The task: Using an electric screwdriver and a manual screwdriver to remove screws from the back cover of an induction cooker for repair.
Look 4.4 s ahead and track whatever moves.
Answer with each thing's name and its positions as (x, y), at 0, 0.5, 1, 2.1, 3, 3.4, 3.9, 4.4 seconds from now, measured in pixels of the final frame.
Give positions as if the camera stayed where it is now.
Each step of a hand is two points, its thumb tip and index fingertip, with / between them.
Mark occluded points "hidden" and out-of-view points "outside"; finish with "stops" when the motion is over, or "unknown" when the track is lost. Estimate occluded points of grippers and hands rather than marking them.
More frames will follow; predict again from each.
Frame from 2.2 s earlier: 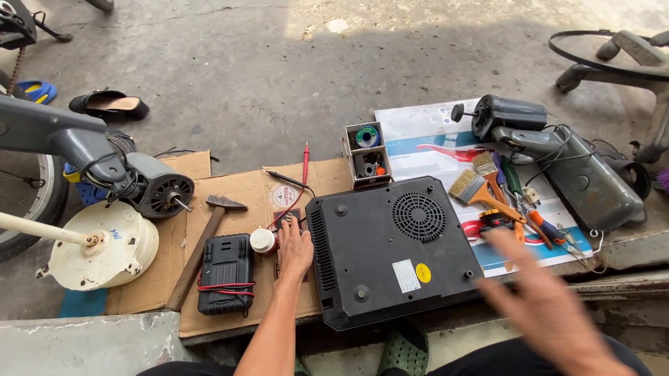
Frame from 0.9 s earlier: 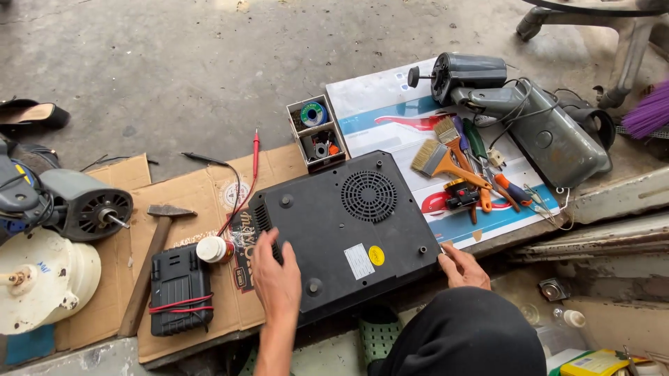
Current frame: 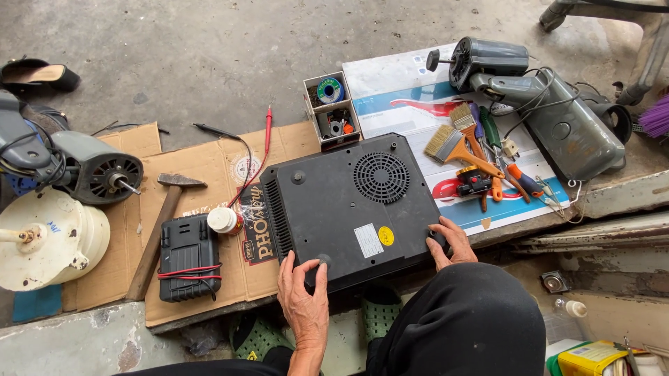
left hand: (323, 269)/(318, 265) (323, 266)/(320, 265) (325, 266)/(311, 257) (328, 265)/(312, 256) (307, 265)/(298, 256) (294, 275)/(288, 271) unknown
right hand: (430, 244)/(430, 227) (431, 242)/(432, 227) (430, 243)/(433, 225) (428, 238)/(433, 223) (434, 236)/(437, 220) (435, 239)/(463, 237) (418, 235)/(438, 224) (484, 287)/(471, 290)

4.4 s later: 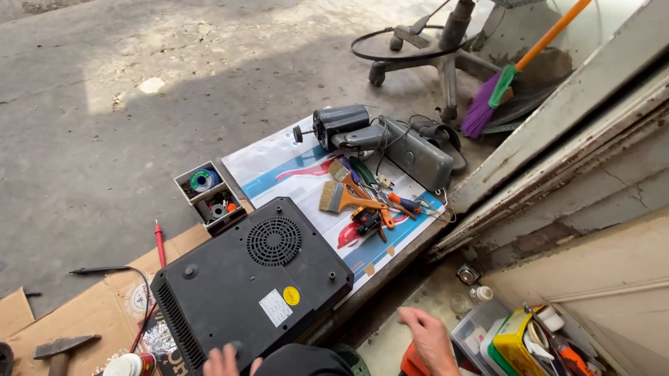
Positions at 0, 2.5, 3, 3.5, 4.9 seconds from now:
left hand: (260, 354)/(233, 346) (331, 364)/(324, 334) (264, 331)/(257, 311) (219, 326)/(189, 315) (220, 323)/(192, 311)

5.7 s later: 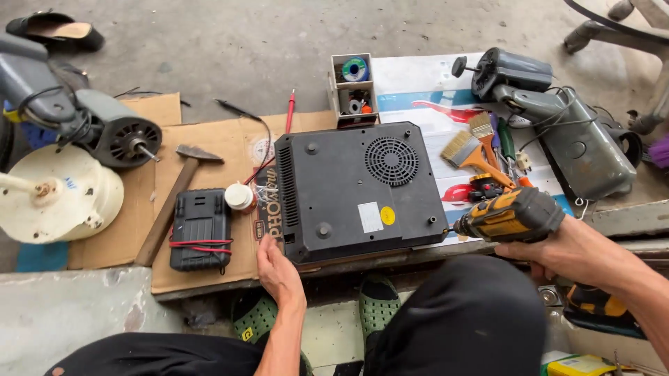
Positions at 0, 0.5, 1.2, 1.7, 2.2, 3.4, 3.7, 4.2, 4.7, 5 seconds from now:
yellow and black cordless drill: (510, 216) (455, 215) (405, 216) (407, 221) (404, 226) (316, 236) (304, 239) (303, 236) (313, 234) (325, 222)
black Makita drill battery: (603, 313) (558, 297) (513, 273) (516, 279) (513, 291) (421, 280) (428, 222) (430, 226) (439, 232) (427, 276)
left hand: (271, 246)/(269, 231) (286, 252)/(283, 247) (284, 254)/(283, 249) (282, 257)/(282, 251) (283, 259)/(283, 250) (288, 255)/(286, 246) (289, 259)/(285, 247) (309, 258)/(293, 243) (305, 258)/(299, 250) (300, 253)/(298, 253)
right hand: (496, 250)/(502, 248) (447, 256)/(449, 247) (404, 249)/(408, 240) (405, 253)/(394, 231) (400, 262)/(406, 243) (311, 268)/(327, 247) (310, 263)/(312, 239) (306, 259)/(312, 236) (322, 267)/(315, 231) (321, 259)/(313, 238)

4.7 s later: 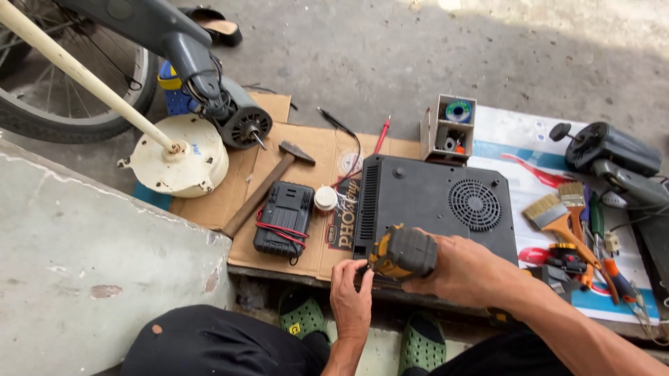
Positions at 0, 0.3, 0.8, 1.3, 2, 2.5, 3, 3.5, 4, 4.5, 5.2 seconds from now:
yellow and black cordless drill: (403, 253) (427, 244) (440, 124) (423, 123) (403, 113) (408, 111) (472, 114) (607, 181) (632, 189) (621, 185) (625, 189)
black Makita drill battery: (544, 287) (532, 327) (481, 226) (475, 191) (475, 172) (475, 180) (516, 220) (531, 274) (539, 256) (537, 267) (505, 278)
left hand: (370, 273)/(366, 264) (366, 267)/(365, 266) (374, 240)/(374, 236) (424, 205)/(415, 207) (361, 182)/(364, 184) (356, 200)/(358, 201) (351, 214)/(353, 212) (363, 150)/(364, 147) (332, 157)/(339, 159) (334, 125)/(332, 137) (473, 231)/(473, 227)
right hand: (407, 286)/(403, 250) (419, 278)/(408, 256) (419, 153)/(425, 162) (409, 143)/(410, 144) (402, 141)/(410, 139) (402, 139)/(404, 139) (448, 143)/(452, 138) (574, 175)/(543, 184) (601, 178)/(583, 178) (587, 176)/(565, 178) (580, 192)/(559, 173)

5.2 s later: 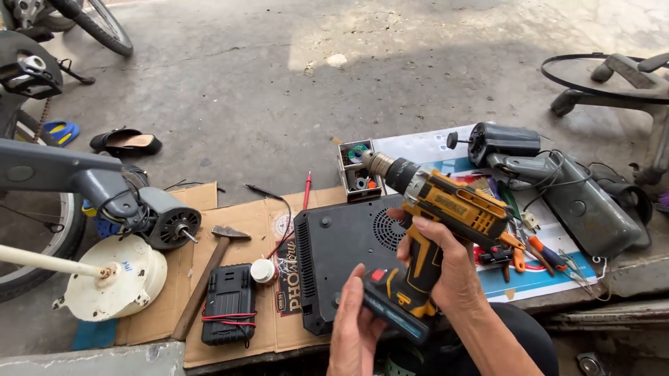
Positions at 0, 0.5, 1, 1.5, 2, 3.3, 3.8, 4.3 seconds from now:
yellow and black cordless drill: (450, 206) (433, 229) (424, 245) (432, 237) (467, 236) outside outside outside
black Makita drill battery: (394, 310) (390, 299) (357, 277) (387, 306) (320, 288) (395, 306) (413, 303) (456, 349)
left hand: (358, 275)/(371, 266) (388, 269)/(403, 278) (371, 264)/(369, 262) (375, 283)/(388, 281) (300, 281)/(312, 272) (391, 292)/(387, 294) (389, 312)/(399, 289) (453, 342)/(451, 325)
right hand: (417, 219)/(406, 205) (398, 251)/(393, 269) (377, 263)/(384, 242) (392, 266)/(397, 271) (433, 260)/(441, 229) outside outside outside

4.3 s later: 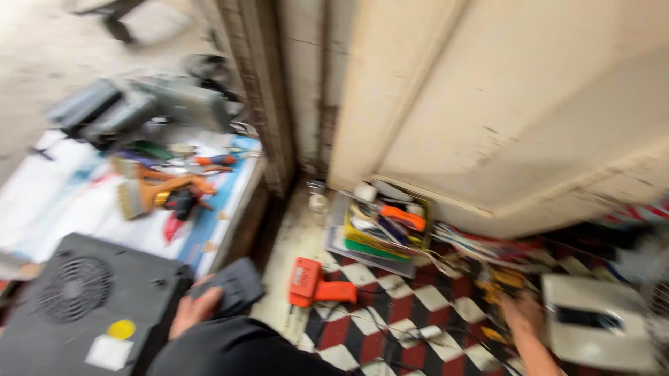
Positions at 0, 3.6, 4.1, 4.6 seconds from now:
purple-handled screwdriver: (136, 159) (121, 145) (99, 140) outside
right hand: (498, 287)/(508, 293) (152, 151)/(159, 148) (141, 149)/(145, 138) (0, 235)/(13, 216)

